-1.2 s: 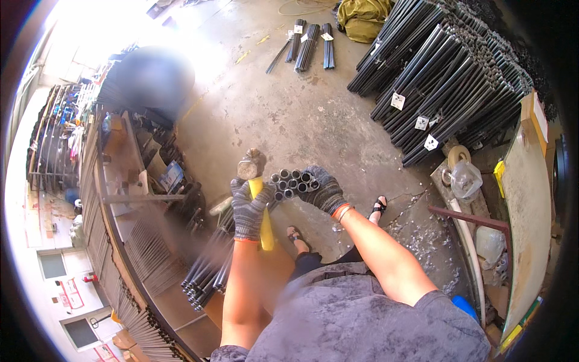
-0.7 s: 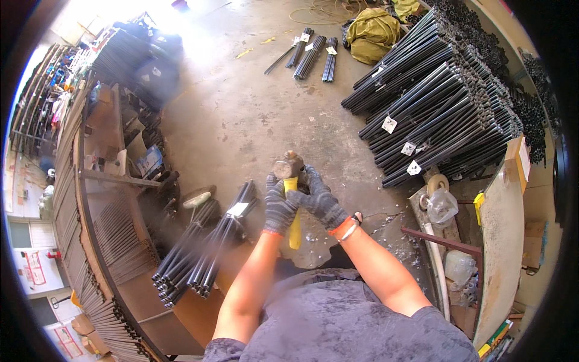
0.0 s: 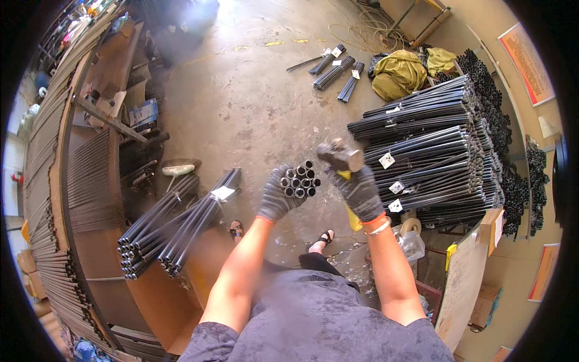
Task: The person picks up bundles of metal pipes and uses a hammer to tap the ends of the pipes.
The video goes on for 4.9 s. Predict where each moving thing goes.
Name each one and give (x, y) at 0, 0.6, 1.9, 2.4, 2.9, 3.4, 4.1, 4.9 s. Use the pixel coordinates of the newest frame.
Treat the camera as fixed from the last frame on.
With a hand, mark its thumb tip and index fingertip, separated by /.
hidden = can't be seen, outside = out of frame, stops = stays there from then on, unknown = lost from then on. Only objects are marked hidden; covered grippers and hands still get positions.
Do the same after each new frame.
bundle of dark metal pipes: (300, 180) (286, 171) (285, 177) (279, 183) (287, 169) (393, 165) (421, 166) (408, 168)
yellow-handled hammer: (345, 177) (358, 161) (319, 183) (317, 187) (359, 279) (321, 328) (338, 322) hidden
left hand: (298, 181)/(309, 177) (294, 181)/(295, 166) (293, 185)/(289, 174) (288, 190)/(285, 179) (293, 179)/(291, 168) (393, 177)/(393, 161) (419, 173)/(422, 162) (406, 173)/(408, 160)
right hand: (327, 172)/(333, 151) (335, 159)/(343, 149) (300, 201)/(310, 195) (303, 200)/(310, 194) (348, 282)/(352, 285) (314, 325)/(313, 328) (332, 320)/(331, 324) (318, 308)/(317, 313)

